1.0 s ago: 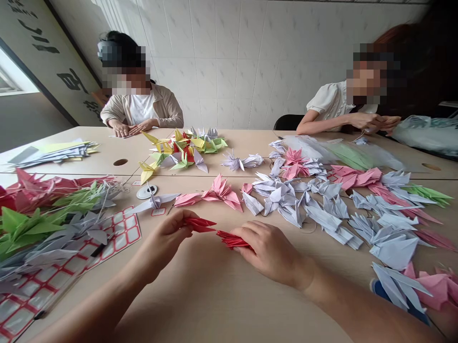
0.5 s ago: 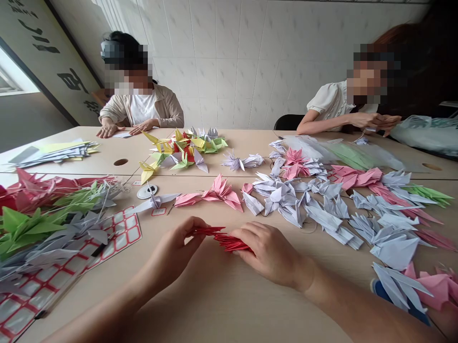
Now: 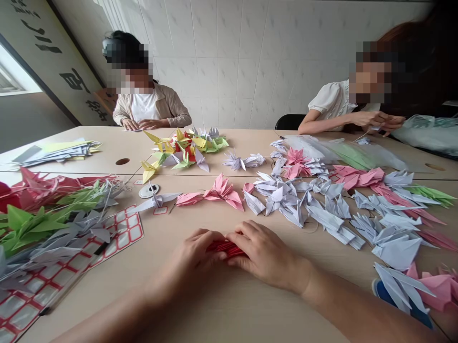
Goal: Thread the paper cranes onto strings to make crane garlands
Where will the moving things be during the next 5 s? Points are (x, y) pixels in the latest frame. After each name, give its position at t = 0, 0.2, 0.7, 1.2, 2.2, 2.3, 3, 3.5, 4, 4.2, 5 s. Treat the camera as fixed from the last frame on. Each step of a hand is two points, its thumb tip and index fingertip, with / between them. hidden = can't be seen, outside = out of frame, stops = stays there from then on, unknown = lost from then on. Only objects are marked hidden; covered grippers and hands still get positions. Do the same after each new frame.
bunch of red paper cranes on a string: (225, 249) (227, 251) (229, 253) (228, 257) (233, 236) (232, 237) (225, 208) (213, 251) (229, 263) (235, 271) (236, 266)
left hand: (223, 252)/(228, 243) (220, 249)/(231, 241) (226, 262)/(235, 251) (223, 259)/(228, 261) (225, 243)/(233, 232) (232, 247)/(237, 230) (222, 208)/(233, 204) (219, 223)/(220, 248) (230, 246)/(238, 269) (234, 256)/(244, 275) (234, 254)/(237, 276)
right hand: (227, 261)/(226, 243) (226, 264)/(230, 249) (228, 262)/(231, 249) (224, 270)/(237, 255) (232, 232)/(244, 245) (232, 231)/(243, 245) (235, 207)/(226, 207) (251, 228)/(225, 224) (261, 234)/(244, 253) (259, 242)/(245, 251) (250, 257)/(243, 236)

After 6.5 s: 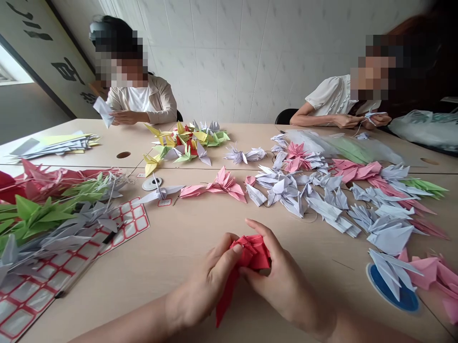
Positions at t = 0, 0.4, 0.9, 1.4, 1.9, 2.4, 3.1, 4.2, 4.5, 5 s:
bunch of red paper cranes on a string: (248, 257) (244, 247) (241, 246) (241, 243) (243, 240) (243, 243) (242, 252) (247, 247) (246, 247) (247, 242)
left hand: (240, 250)/(240, 265) (222, 264)/(243, 235) (225, 262)/(235, 227) (224, 259)/(238, 219) (218, 250)/(238, 220) (208, 262)/(238, 218) (233, 263)/(245, 220) (234, 245)/(231, 254) (233, 236)/(230, 251) (222, 221)/(219, 225)
right hand: (242, 266)/(244, 219) (246, 253)/(246, 219) (252, 252)/(240, 228) (255, 247)/(238, 237) (256, 244)/(241, 238) (261, 246)/(244, 237) (246, 259)/(236, 244) (251, 250)/(241, 247) (252, 251)/(241, 247) (256, 246)/(246, 247)

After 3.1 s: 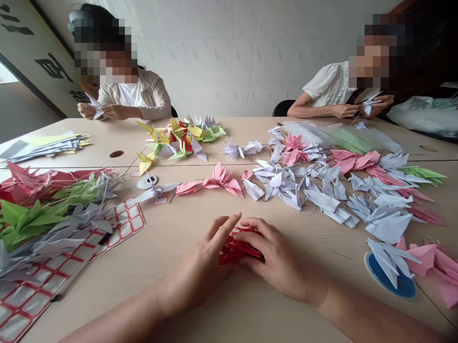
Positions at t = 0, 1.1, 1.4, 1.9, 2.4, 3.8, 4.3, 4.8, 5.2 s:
bunch of red paper cranes on a string: (239, 248) (244, 242) (242, 243) (244, 238) (245, 239) (246, 243) (246, 241) (240, 246) (241, 242)
left hand: (231, 259)/(241, 215) (231, 241)/(228, 250) (230, 233)/(226, 247) (217, 218)/(214, 222) (213, 220)/(207, 229) (208, 239)/(219, 241) (210, 239)/(219, 242) (213, 247)/(227, 245) (211, 246)/(223, 246)
right hand: (244, 255)/(233, 240) (248, 245)/(238, 243) (249, 246)/(238, 242) (253, 241)/(243, 242) (257, 240)/(247, 244) (255, 247)/(235, 227) (253, 244)/(239, 225) (249, 252)/(231, 229) (253, 246)/(233, 227)

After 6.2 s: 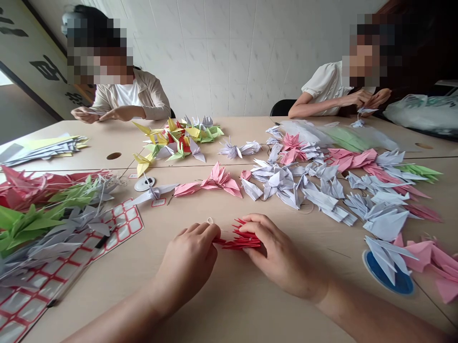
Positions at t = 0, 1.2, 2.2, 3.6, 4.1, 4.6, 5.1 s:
bunch of red paper cranes on a string: (240, 239) (238, 239) (240, 242) (241, 249) (237, 248) (236, 244) (239, 250)
left hand: (203, 245)/(215, 247) (212, 245)/(225, 248) (227, 242)/(239, 242) (219, 250)/(233, 248) (229, 253)/(243, 241) (224, 249)/(238, 238) (231, 250)/(241, 254)
right hand: (254, 244)/(238, 233) (251, 246)/(235, 245) (252, 247)/(233, 224) (245, 255)/(238, 214) (253, 261)/(237, 219) (250, 249)/(228, 226) (255, 251)/(230, 244)

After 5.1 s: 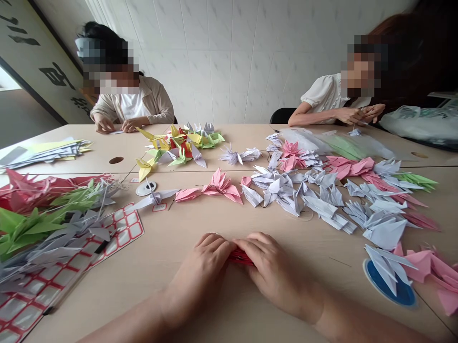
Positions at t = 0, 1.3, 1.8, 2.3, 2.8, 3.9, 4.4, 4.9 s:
bunch of red paper cranes on a string: (240, 257) (220, 244) (222, 250) (222, 251) (221, 255) (224, 248) stops
left hand: (232, 256)/(242, 261) (220, 228)/(230, 232) (225, 235)/(238, 240) (224, 233)/(239, 242) (230, 246)/(236, 243) (224, 230)/(240, 236) (226, 234)/(239, 243) (220, 229)/(243, 238)
right hand: (255, 258)/(231, 250) (247, 261)/(235, 246) (247, 256)/(239, 250) (250, 252)/(239, 244) (249, 265)/(239, 258) (251, 259)/(239, 245) (245, 263)/(237, 256) (237, 277)/(233, 252)

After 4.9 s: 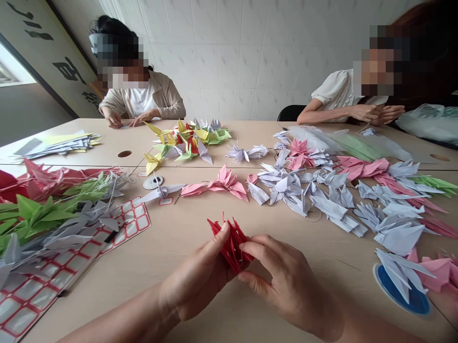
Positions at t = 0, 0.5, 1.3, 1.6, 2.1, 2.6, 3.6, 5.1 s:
bunch of red paper cranes on a string: (231, 245) (233, 241) (245, 231) (244, 233) (243, 233) (246, 231) (242, 239) (241, 244)
left hand: (227, 224)/(250, 235) (225, 223)/(250, 231) (231, 227)/(228, 230) (230, 228)/(228, 242) (214, 213)/(216, 216) (214, 215)/(218, 222) (236, 245)/(236, 225) (238, 253)/(243, 240)
right hand: (242, 273)/(239, 249) (253, 263)/(242, 247) (267, 240)/(258, 236) (267, 241)/(256, 235) (266, 244)/(261, 232) (268, 230)/(266, 222) (256, 247)/(245, 241) (242, 269)/(246, 218)

